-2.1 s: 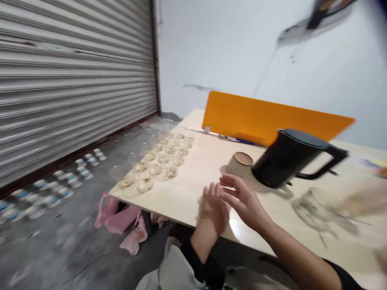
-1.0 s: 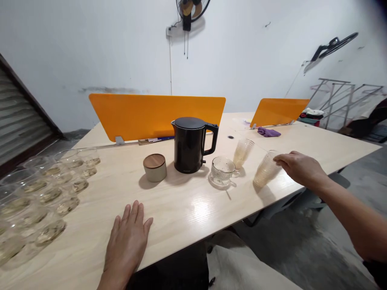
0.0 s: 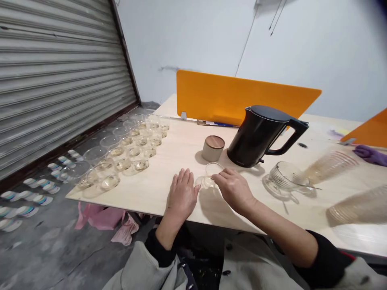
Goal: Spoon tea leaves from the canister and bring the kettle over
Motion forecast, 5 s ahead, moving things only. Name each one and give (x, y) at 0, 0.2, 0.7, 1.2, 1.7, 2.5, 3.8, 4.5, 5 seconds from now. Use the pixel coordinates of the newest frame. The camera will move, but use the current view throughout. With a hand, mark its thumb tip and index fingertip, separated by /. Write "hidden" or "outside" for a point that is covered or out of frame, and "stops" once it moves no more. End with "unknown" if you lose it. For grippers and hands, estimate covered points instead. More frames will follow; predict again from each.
beige ceramic tea canister: (213, 150) (213, 150) (213, 150) (213, 150) (213, 150) (213, 150) (241, 197) (236, 206) (222, 214)
round wooden lid: (215, 142) (215, 142) (215, 142) (215, 142) (215, 142) (215, 142) (246, 191) (241, 201) (232, 209)
left hand: (198, 185)/(192, 173) (198, 185)/(193, 173) (198, 186)/(194, 173) (199, 187)/(195, 173) (198, 186)/(194, 173) (197, 186)/(194, 173) (247, 224)/(232, 186) (247, 212)/(235, 186) (236, 221)/(220, 193)
right hand: (217, 179)/(213, 180) (216, 180)/(212, 181) (238, 168)/(235, 158) (213, 184)/(214, 161) (208, 185)/(212, 169) (213, 147)/(220, 131) (237, 196)/(246, 174) (233, 207)/(240, 181) (224, 214)/(228, 187)

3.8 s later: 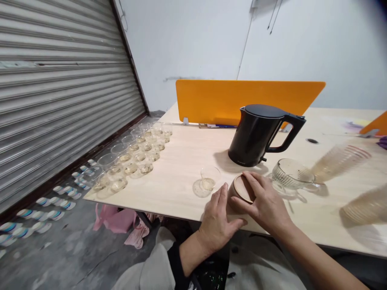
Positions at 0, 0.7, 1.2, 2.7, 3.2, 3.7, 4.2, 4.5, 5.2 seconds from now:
beige ceramic tea canister: (241, 196) (236, 204) (221, 213) (214, 207) stops
round wooden lid: (245, 188) (239, 198) (228, 205) (252, 194) stops
long golden spoon: (304, 181) (304, 181) (304, 181) (307, 183) (304, 180) (260, 196) (226, 209) (233, 202) (238, 192)
left hand: (246, 222)/(229, 184) (246, 209)/(232, 183) (234, 218)/(217, 190) (226, 219)/(205, 186) stops
right hand: (235, 194)/(244, 172) (229, 204)/(236, 179) (219, 210)/(223, 184) (308, 185)/(318, 181) (317, 183)/(315, 181) (287, 213)/(278, 211) (244, 217)/(231, 214) (253, 203)/(244, 201) (260, 191)/(255, 189)

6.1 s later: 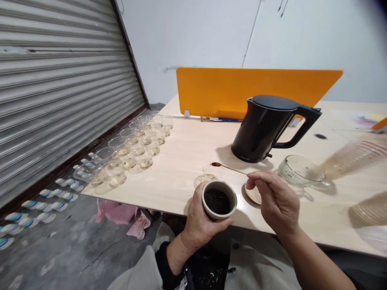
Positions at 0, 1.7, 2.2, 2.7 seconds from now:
round wooden lid: (253, 194) (253, 194) (244, 196) (217, 200)
long golden spoon: (236, 170) (321, 182) stops
left hand: (230, 219)/(207, 182) (230, 220)/(208, 183) (233, 222)/(210, 184) (221, 207)/(210, 184)
right hand: (253, 181)/(245, 177) (269, 203)/(274, 182) (237, 205)/(239, 174) (210, 211)/(205, 185)

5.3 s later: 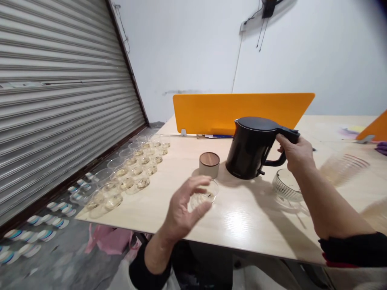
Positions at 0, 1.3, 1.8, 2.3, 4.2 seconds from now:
black electric kettle: (251, 147) hidden (264, 226) (262, 225) (265, 186)

